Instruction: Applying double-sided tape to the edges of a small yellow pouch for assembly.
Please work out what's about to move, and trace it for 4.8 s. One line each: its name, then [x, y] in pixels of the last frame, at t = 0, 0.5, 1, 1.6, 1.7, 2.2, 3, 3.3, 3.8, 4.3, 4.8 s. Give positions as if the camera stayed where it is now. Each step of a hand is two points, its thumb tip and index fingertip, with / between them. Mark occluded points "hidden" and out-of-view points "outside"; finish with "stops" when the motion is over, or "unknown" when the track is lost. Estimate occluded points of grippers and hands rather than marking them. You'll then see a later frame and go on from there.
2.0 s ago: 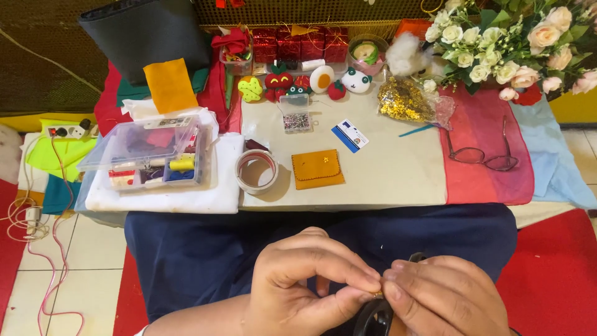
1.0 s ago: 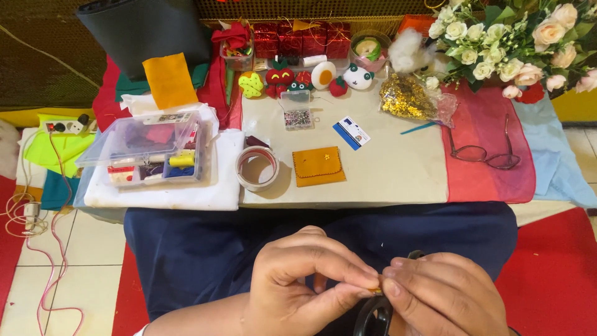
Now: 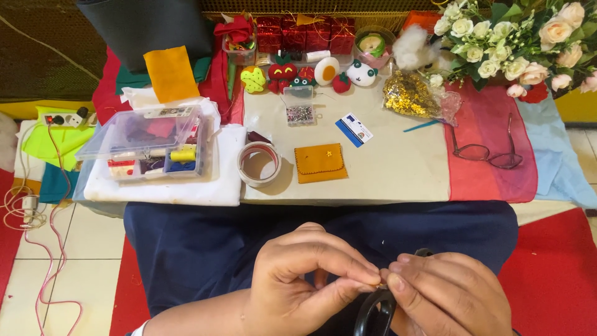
black-handled scissors: [382, 302] [380, 303] [377, 304] [375, 304] [372, 303] [452, 298] [425, 324] [425, 324] [415, 330] [417, 323] [401, 323]
gold flower sequin: [381, 286] [377, 286] [375, 285] [375, 285] [374, 284] [362, 262] [376, 267] [378, 268] [381, 271] [377, 267] [372, 259]
left hand: [372, 284]/[373, 280] [369, 285]/[371, 281] [366, 283]/[369, 279] [366, 282]/[366, 279] [366, 283]/[366, 279] [360, 265]/[356, 260] [369, 273]/[369, 266] [369, 271]/[371, 266] [372, 280]/[372, 275] [369, 273]/[368, 271] [365, 268]/[363, 265]
right hand: [388, 290]/[395, 277] [388, 290]/[394, 279] [387, 289]/[393, 280] [383, 289]/[391, 280] [380, 287]/[389, 278] [416, 274]/[407, 256] [377, 272]/[387, 257] [377, 269]/[387, 259] [371, 280]/[389, 271] [375, 268]/[388, 258] [372, 257]/[379, 253]

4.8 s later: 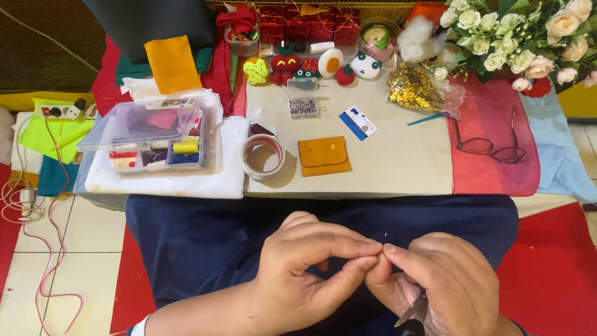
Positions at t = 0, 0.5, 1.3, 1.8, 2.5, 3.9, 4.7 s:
black-handled scissors: [415, 312] [409, 310] [409, 293] [399, 276] [395, 130] [393, 147] [393, 147]
gold flower sequin: [382, 250] [382, 255] [374, 235] [366, 216] [325, 167] [330, 179] [337, 189]
left hand: [375, 259]/[373, 256] [374, 260]/[378, 254] [364, 234]/[371, 231] [358, 215]/[364, 213] [323, 168]/[324, 162] [328, 178]/[322, 190] [330, 189]/[327, 196]
right hand: [381, 248]/[388, 244] [375, 261]/[392, 256] [372, 247]/[386, 241] [366, 227]/[371, 226] [377, 151]/[388, 144] [337, 180]/[335, 185] [339, 190]/[343, 196]

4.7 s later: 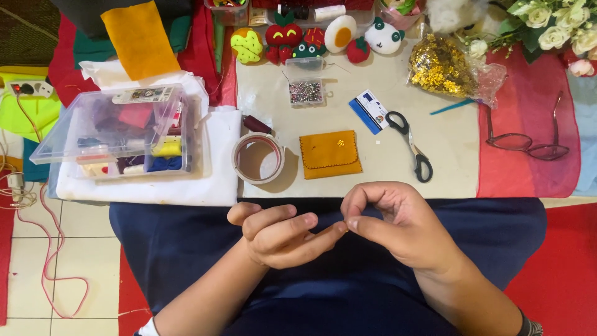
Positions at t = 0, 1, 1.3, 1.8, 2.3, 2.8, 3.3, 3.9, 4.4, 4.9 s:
gold flower sequin: [346, 227] [315, 149] stops
left hand: [337, 225]/[334, 233] [311, 178]/[308, 166] [312, 179]/[308, 167] [312, 178]/[307, 167] [314, 176]/[307, 165] [305, 173]/[313, 151] [309, 167]/[310, 152] [310, 166]/[308, 149] [306, 163]/[307, 141] [303, 185]/[315, 163]
right hand: [348, 224]/[353, 232] [321, 148]/[323, 150] [319, 149]/[323, 150] [318, 150]/[326, 150] [331, 138]/[346, 139] [350, 161]/[353, 155] [348, 161]/[350, 148] [348, 162]/[348, 147] [353, 153]/[348, 147] [347, 151]/[348, 146]

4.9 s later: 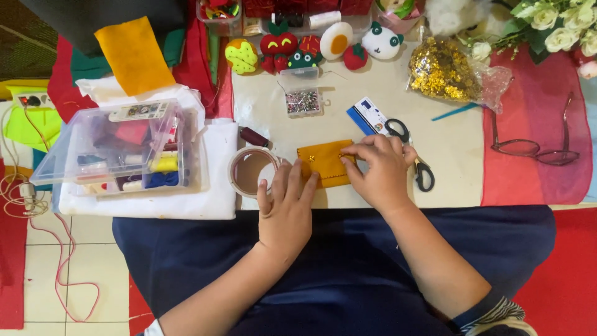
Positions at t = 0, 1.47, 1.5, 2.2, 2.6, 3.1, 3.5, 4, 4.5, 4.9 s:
yellow felt pouch: [326, 163] [348, 171] [350, 178] outside outside outside outside [358, 320] [350, 321] [343, 310]
gold flower sequin: [312, 158] [323, 158] [321, 164] [314, 265] [317, 278] [321, 269] [335, 262] [330, 256] [320, 261] [311, 262]
gold flower sequin: [341, 155] hidden hidden [395, 284] [395, 294] [396, 288] [419, 297] [398, 285] [387, 284] [380, 276]
left hand: [301, 195]/[313, 173] [322, 216]/[277, 163] [323, 222]/[281, 167] [359, 297]/[369, 273] [364, 310]/[376, 283] [365, 305]/[376, 280] [372, 302]/[381, 281] [362, 297]/[369, 272] [356, 296]/[363, 272] [351, 290]/[354, 261]
right hand: [345, 160]/[346, 154] [366, 185]/[375, 186] [371, 193]/[380, 192] [401, 297]/[412, 293] [418, 317]/[410, 297] [407, 309]/[409, 288] [431, 297]/[428, 292] [408, 295]/[410, 287] [397, 302]/[398, 294] [397, 294]/[391, 281]

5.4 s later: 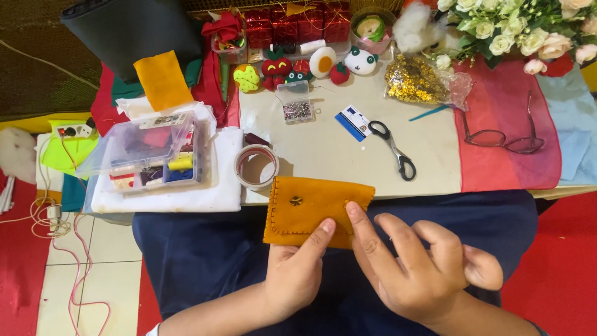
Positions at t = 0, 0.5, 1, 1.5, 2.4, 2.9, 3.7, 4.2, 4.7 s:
yellow felt pouch: [318, 211] [322, 210] [330, 194] [334, 168] [339, 166] [339, 166] [338, 168] [333, 158] [335, 169]
gold flower sequin: [296, 201] [296, 200] [307, 184] [315, 163] stops
gold flower sequin: [347, 203] [359, 198] [355, 181] [345, 156] [352, 150] [356, 147] stops
left hand: [328, 224]/[325, 198] [330, 223]/[327, 198] [338, 207]/[335, 179] [340, 209]/[310, 170] [342, 215]/[328, 171] [343, 199]/[337, 153] [324, 171]/[320, 167] [323, 157]/[313, 132] [313, 157]/[317, 147]
right hand: [362, 221]/[354, 206] [368, 222]/[361, 203] [357, 185]/[359, 184] [352, 165]/[350, 157] [356, 181]/[350, 157] [357, 172]/[357, 156] [370, 154]/[374, 151] [349, 165]/[365, 134] [353, 157]/[342, 149]

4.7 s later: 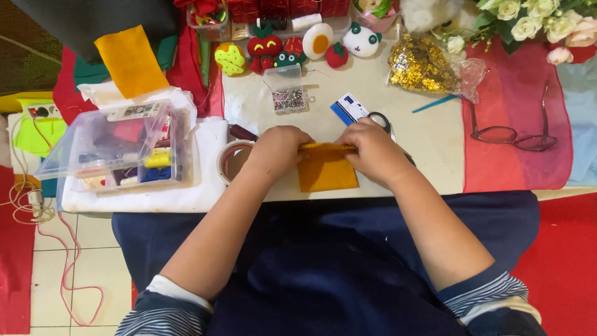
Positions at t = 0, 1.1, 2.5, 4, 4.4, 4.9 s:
yellow felt pouch: [327, 167] [332, 169] [315, 153] [315, 159] stops
blue and white card: [350, 109] [350, 109] [317, 155] hidden hidden hidden
left hand: [304, 153]/[309, 140] [302, 185]/[318, 159] [313, 129]/[315, 125] [310, 177]/[313, 167] [304, 185]/[310, 170] [320, 196]/[325, 159]
right hand: [348, 153]/[337, 144] [357, 151]/[348, 148] [322, 165]/[318, 160] [328, 170]/[330, 161] [332, 175]/[326, 165] [342, 172]/[344, 160]

